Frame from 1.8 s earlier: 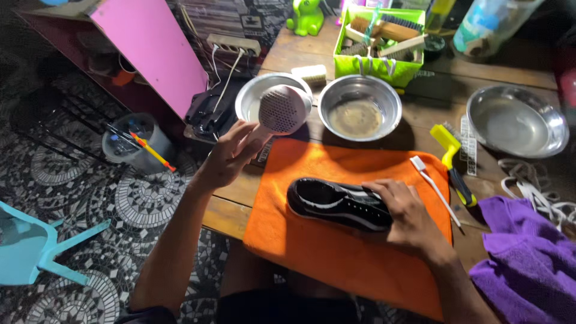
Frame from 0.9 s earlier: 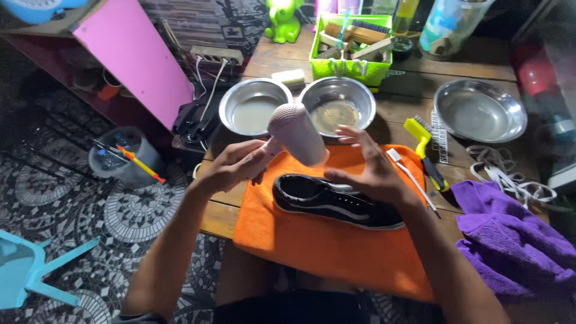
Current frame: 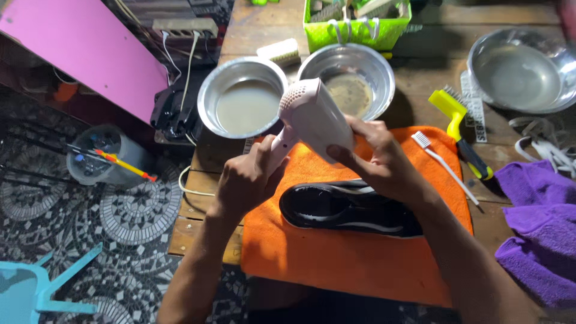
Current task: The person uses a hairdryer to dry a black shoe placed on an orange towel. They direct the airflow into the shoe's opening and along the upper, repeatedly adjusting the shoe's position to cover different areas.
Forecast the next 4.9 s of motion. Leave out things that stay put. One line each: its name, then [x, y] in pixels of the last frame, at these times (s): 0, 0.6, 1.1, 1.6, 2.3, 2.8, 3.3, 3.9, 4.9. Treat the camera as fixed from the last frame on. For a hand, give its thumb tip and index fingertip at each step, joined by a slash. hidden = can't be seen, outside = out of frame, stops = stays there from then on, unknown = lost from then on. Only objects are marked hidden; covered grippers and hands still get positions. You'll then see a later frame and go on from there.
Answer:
pale pink and white hairdryer: [312, 120] [306, 129] [288, 169] [287, 173] [289, 172] [286, 171] [296, 175] [302, 184] [287, 185]
black sneaker with white stripe: [356, 209] [356, 209] [362, 211] [355, 197] [352, 188] [352, 187] [352, 186] [349, 180] [352, 208]
left hand: [285, 161]/[276, 136] [286, 164]/[277, 144] [265, 203]/[256, 190] [264, 205]/[258, 195] [264, 205]/[258, 193] [259, 198]/[254, 187] [260, 202]/[256, 190] [267, 212]/[261, 196] [258, 204]/[250, 195]
right hand: [326, 155]/[326, 126] [321, 170]/[326, 129] [347, 219]/[331, 184] [376, 208]/[379, 202] [367, 230]/[364, 185] [366, 232]/[365, 189] [368, 233]/[371, 188] [368, 225]/[365, 182] [361, 243]/[360, 195]

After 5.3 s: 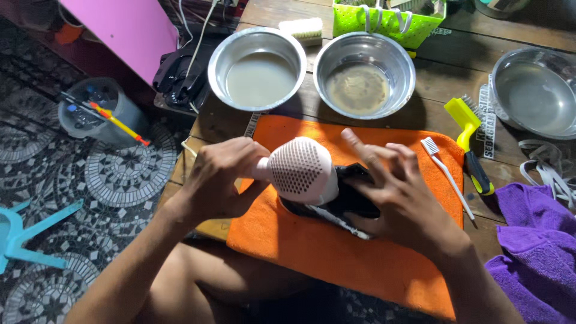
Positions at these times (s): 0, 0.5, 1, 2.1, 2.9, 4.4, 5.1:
pale pink and white hairdryer: [300, 171] [300, 184] [329, 196] [363, 188] [355, 180] [354, 208] [345, 212]
black sneaker with white stripe: [353, 200] [375, 204] [378, 200] [392, 210] [373, 211] [392, 207] [391, 207]
left hand: [266, 174]/[264, 167] [276, 179]/[271, 165] [304, 187]/[294, 171] [328, 179]/[328, 162] [323, 195]/[313, 174] [322, 181]/[325, 172] [311, 178]/[317, 169]
right hand: [347, 215]/[340, 182] [422, 219]/[419, 207] [417, 182]/[431, 193] [426, 172]/[421, 191] [422, 168]/[421, 189] [420, 173]/[429, 200] [419, 171]/[435, 199]

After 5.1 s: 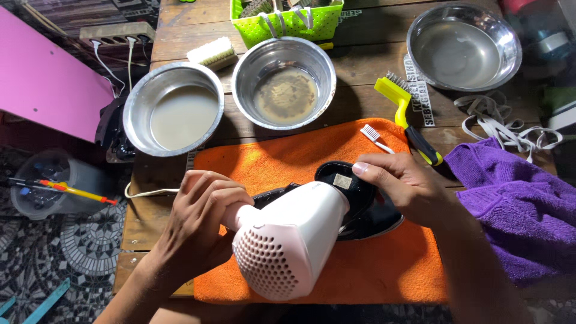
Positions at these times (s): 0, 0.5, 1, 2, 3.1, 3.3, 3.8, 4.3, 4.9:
pale pink and white hairdryer: [288, 237] [307, 226] [321, 220] [325, 223] [303, 231] [303, 235] [303, 235] [305, 236] [307, 239]
left hand: [243, 212]/[246, 201] [257, 210]/[258, 197] [277, 207]/[269, 194] [267, 209]/[272, 199] [254, 212]/[254, 206] [251, 214]/[255, 210] [254, 212]/[256, 210] stops
right hand: [356, 167]/[379, 191] [358, 165]/[366, 190] [377, 148]/[339, 179] [374, 152]/[322, 178] [408, 181]/[384, 154] [364, 164]/[327, 177] [349, 179]/[328, 188] [352, 173]/[328, 183] [360, 170]/[347, 168]

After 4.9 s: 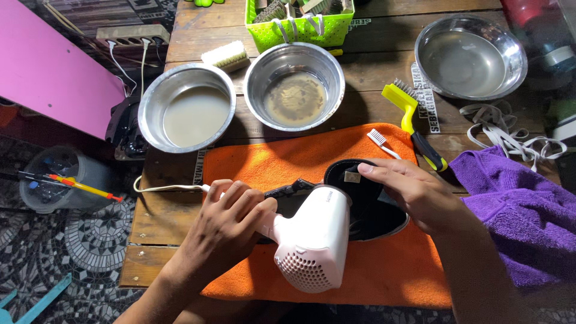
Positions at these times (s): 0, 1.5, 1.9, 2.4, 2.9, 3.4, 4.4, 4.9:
pale pink and white hairdryer: [313, 236] [329, 241] [324, 239] [308, 231] [284, 233] [261, 236] [280, 229] [325, 237]
black sneaker with white stripe: [342, 212] [339, 211] [340, 212] [340, 212] [332, 212] [325, 213] [330, 213] [339, 215]
left hand: [262, 210]/[268, 206] [274, 214]/[281, 211] [272, 210]/[275, 211] [263, 212]/[263, 209] [241, 218]/[245, 204] [209, 222]/[215, 208] [238, 222]/[234, 206] [276, 209]/[273, 202]
right hand: [367, 171]/[353, 169] [382, 203]/[369, 171] [378, 199]/[370, 170] [380, 202]/[368, 174] [386, 200]/[369, 174] [382, 200]/[370, 175] [387, 188]/[369, 175] [375, 159]/[340, 179]

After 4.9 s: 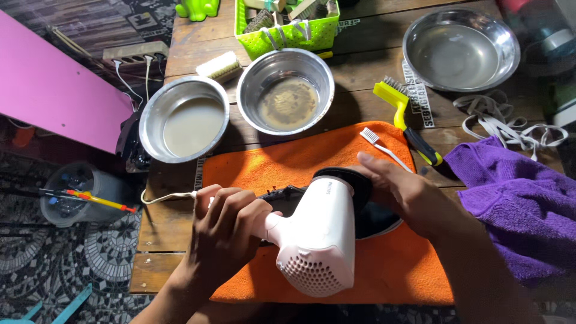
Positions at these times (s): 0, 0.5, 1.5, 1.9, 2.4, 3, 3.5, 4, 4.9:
pale pink and white hairdryer: [317, 236] [324, 241] [327, 244] [326, 244] [325, 244] [316, 243] [326, 246] stops
black sneaker with white stripe: [333, 214] [334, 217] [334, 214] [334, 215] [332, 215] [330, 215] [320, 211] [324, 212] [325, 214]
left hand: [269, 211]/[265, 205] [287, 215]/[270, 207] [288, 213]/[273, 209] [287, 212]/[272, 209] [286, 209]/[271, 210] [279, 211]/[264, 210] [285, 216]/[266, 216] [289, 216]/[269, 214] [289, 221]/[271, 215]
right hand: [365, 157]/[332, 179] [366, 157]/[322, 183] [368, 156]/[319, 183] [367, 158]/[318, 184] [369, 158]/[322, 185] [369, 163]/[324, 186] [370, 161]/[321, 183] [374, 160]/[328, 188] [364, 170]/[326, 184]

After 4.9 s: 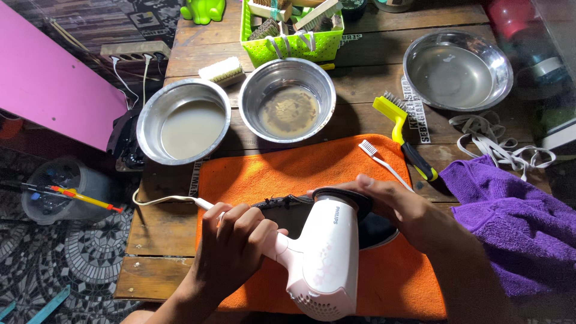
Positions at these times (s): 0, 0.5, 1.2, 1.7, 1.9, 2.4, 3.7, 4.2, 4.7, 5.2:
pale pink and white hairdryer: [324, 255] [324, 259] [323, 256] [323, 258] [321, 256] [321, 253] [321, 253] [324, 254] [335, 246] [334, 246]
left hand: [286, 229]/[269, 222] [285, 232]/[269, 226] [283, 228]/[272, 221] [268, 229]/[274, 227] [266, 227]/[272, 223] [265, 226]/[273, 223] [281, 233]/[278, 221] [271, 227]/[278, 220] [275, 219]/[282, 215] [272, 217]/[279, 215]
right hand: [363, 182]/[325, 193] [356, 189]/[339, 192] [354, 181]/[329, 200] [360, 179]/[341, 191] [357, 179]/[345, 204] [356, 180]/[348, 201] [365, 185]/[354, 174] [357, 180]/[341, 180] [365, 182]/[350, 176] [366, 181]/[350, 177]

